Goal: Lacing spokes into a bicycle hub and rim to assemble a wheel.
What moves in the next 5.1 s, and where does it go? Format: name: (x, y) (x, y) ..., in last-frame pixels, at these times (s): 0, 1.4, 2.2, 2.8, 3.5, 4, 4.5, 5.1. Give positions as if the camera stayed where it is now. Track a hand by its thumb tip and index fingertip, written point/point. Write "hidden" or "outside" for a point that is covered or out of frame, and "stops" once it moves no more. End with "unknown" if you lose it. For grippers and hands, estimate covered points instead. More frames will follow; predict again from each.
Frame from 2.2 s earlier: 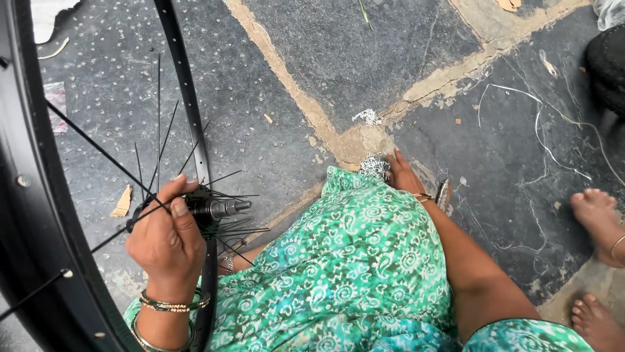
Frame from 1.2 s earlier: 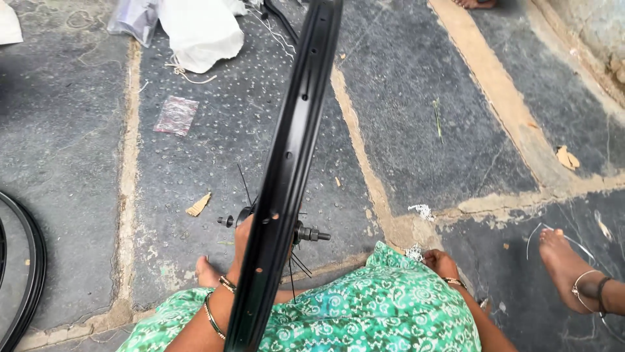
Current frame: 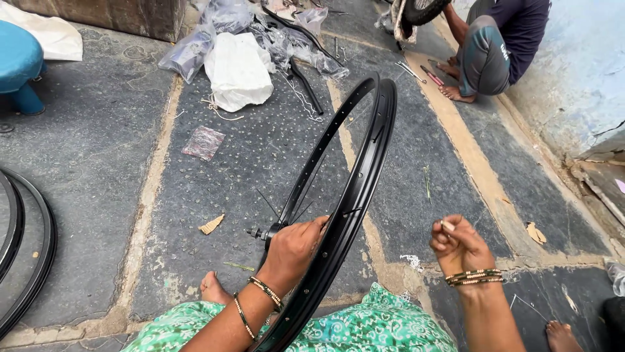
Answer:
black bicycle rim: (352, 205) (352, 210) (360, 216) (363, 214) (357, 211) (357, 210) (354, 202) (351, 210)
silver spoke nipple: (444, 225) hidden (394, 127) hidden hidden (396, 115) (387, 110) (391, 104)
right hand: (453, 227)/(449, 220) (385, 115)/(386, 115) (399, 111)/(391, 115) (400, 118)/(402, 119) (389, 116)/(391, 117) (393, 107)/(390, 113) (411, 186)/(403, 177) (404, 192)/(418, 147)

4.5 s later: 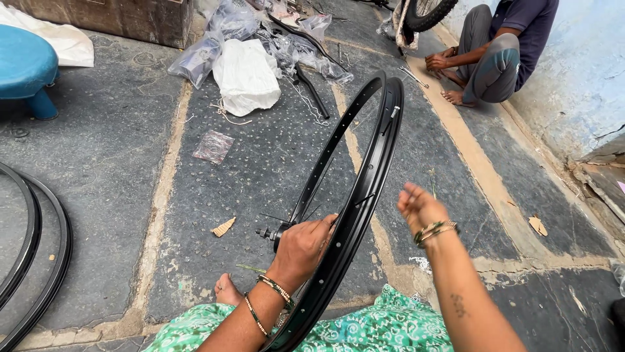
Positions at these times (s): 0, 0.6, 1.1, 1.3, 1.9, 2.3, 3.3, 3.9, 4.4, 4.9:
black bicycle rim: (363, 200) (360, 208) (364, 215) (364, 214) (362, 212) (357, 212) (354, 212) (353, 209) (365, 213) (374, 193)
black hub with spokes: (283, 235) (278, 235) (278, 235) (278, 235) (276, 234) (277, 233) (278, 233) (283, 227) (345, 217) (342, 202)
silver spoke nipple: (394, 111) (399, 106) (404, 105) (402, 105) (402, 102) (397, 99) (392, 100) (393, 105) hidden hidden
silver spoke nipple: hidden hidden hidden hidden (354, 185) (377, 185) (374, 183) hidden hidden hidden
left hand: (334, 230)/(334, 214) (333, 228)/(334, 213) (333, 228)/(334, 213) (334, 228)/(333, 214) (333, 227)/(334, 212) (333, 227)/(333, 211) (332, 228)/(334, 211) (332, 222)/(334, 207) (320, 216)/(321, 189) (278, 267)/(251, 240)
right hand: (417, 187)/(409, 178) (417, 184)/(430, 142) (386, 183)/(386, 134) (383, 185)/(376, 140) (358, 193)/(359, 171) (362, 194)/(363, 181) (361, 188)/(362, 180) (372, 175)/(359, 180) (389, 169)/(380, 175) (337, 191)/(346, 156)

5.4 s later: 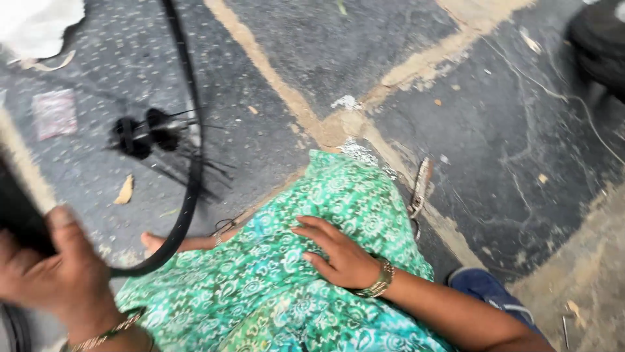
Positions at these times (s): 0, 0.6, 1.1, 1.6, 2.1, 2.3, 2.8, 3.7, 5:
black bicycle rim: (193, 137) (53, 88) (48, 54) (35, 67) (43, 78) (40, 85) (45, 87) (34, 78) (160, 81)
black hub with spokes: (148, 133) (199, 118) (198, 110) (163, 93) (151, 110) (171, 116) (176, 116) (164, 120) (170, 125)
left hand: (62, 220)/(36, 212) (99, 161)/(14, 129) (94, 157)/(8, 124) (92, 173)/(105, 146) (122, 164)/(110, 154) (122, 165)/(111, 159) (122, 166)/(110, 158) (116, 162)/(98, 157) (118, 182)/(66, 129)
right hand: (301, 262)/(289, 230) (267, 109)/(265, 89) (256, 117)/(244, 108) (187, 160)/(173, 102) (179, 207)/(160, 171) (198, 199)/(192, 189) (206, 149)/(207, 134) (186, 192)/(186, 186) (189, 108)/(179, 110)

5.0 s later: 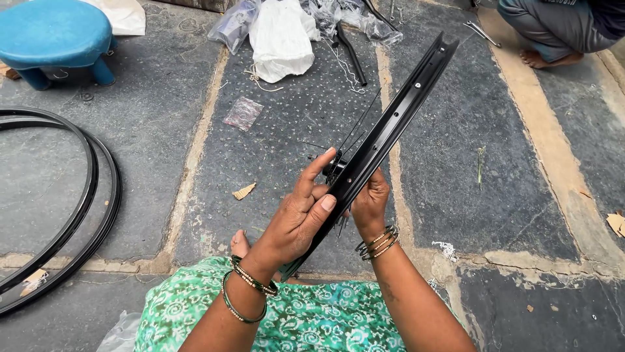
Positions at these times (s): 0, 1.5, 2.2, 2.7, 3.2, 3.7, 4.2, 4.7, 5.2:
black bicycle rim: (376, 152) (385, 157) (326, 170) (336, 181) (377, 185) (390, 182) (393, 183) (395, 187) (394, 194)
black hub with spokes: (337, 172) (341, 176) (357, 206) (366, 207) (351, 201) (330, 189) (325, 193) (327, 197) (326, 202)
silver spoke nipple: hidden hidden hidden hidden hidden hidden hidden (506, 208) (383, 141)
left hand: (332, 198)/(327, 149) (336, 202)/(330, 159) (329, 215)/(332, 207) (359, 210)/(365, 208) (354, 215)/(356, 212) (348, 208)/(358, 200) (348, 211)/(359, 200) (351, 209)/(362, 199) (354, 210)/(361, 202)
right hand: (359, 171)/(351, 167) (357, 177)/(357, 172) (353, 188)/(340, 181) (426, 217)/(426, 194) (425, 301)/(428, 277) (435, 291)/(435, 282) (450, 294)/(452, 284) (509, 209)/(501, 202) (389, 135)/(383, 127)

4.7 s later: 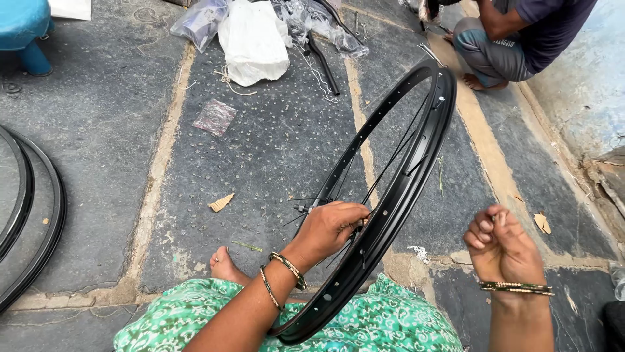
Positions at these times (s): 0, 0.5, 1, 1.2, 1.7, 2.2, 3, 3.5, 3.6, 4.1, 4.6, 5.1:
silver spoke nipple: (496, 217) (432, 158) (431, 152) (427, 155) (432, 153) (432, 154) (432, 156) (437, 157) (435, 155) (436, 145) stops
silver spoke nipple: hidden hidden hidden hidden hidden hidden hidden hidden hidden (414, 246) (375, 272) (334, 275)
right hand: (499, 218)/(491, 212) (437, 152)/(433, 145) (433, 149)/(431, 139) (430, 153)/(429, 143) (431, 155)/(429, 140) (437, 154)/(424, 142) (443, 157)/(425, 145) (441, 162)/(434, 157) (490, 159)/(462, 154) (440, 248)/(438, 236) (366, 282)/(370, 266) (346, 276)/(356, 265)

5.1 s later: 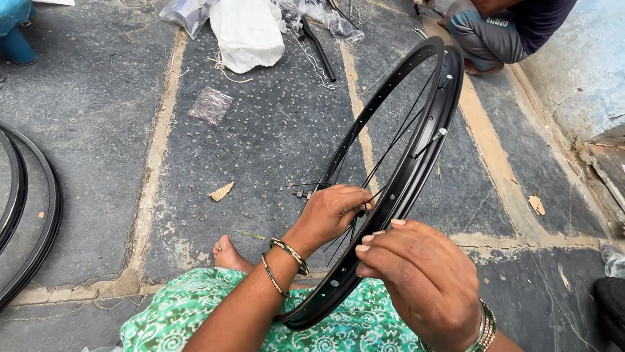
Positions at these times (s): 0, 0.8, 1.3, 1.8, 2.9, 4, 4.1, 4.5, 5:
black bicycle rim: (405, 186) (361, 158) (351, 157) (391, 179) (360, 155) (377, 133) (373, 132) (369, 126) (377, 122)
black hub with spokes: (334, 198) (356, 200) (346, 202) (336, 194) (386, 178) (415, 165) stops
silver spoke nipple: (441, 132) (362, 137) (348, 139) (416, 135) hidden hidden hidden hidden hidden
silver spoke nipple: (340, 262) (298, 267) (324, 267) (350, 267) hidden hidden hidden hidden hidden
left hand: (358, 204)/(370, 198) (348, 210)/(355, 206) (345, 220)/(341, 214) (362, 208)/(370, 199) (321, 254)/(316, 214) (375, 168)/(365, 122) (372, 164)/(363, 119) (367, 153)/(366, 109) (374, 179)/(390, 165)
right hand: (356, 261)/(366, 250) (355, 255)/(362, 234) (357, 255)/(354, 240) (359, 307)/(396, 222) (374, 168)/(379, 151) (324, 209)/(333, 202) (333, 208)/(335, 205) (360, 210)/(359, 208) (384, 207)/(363, 166)

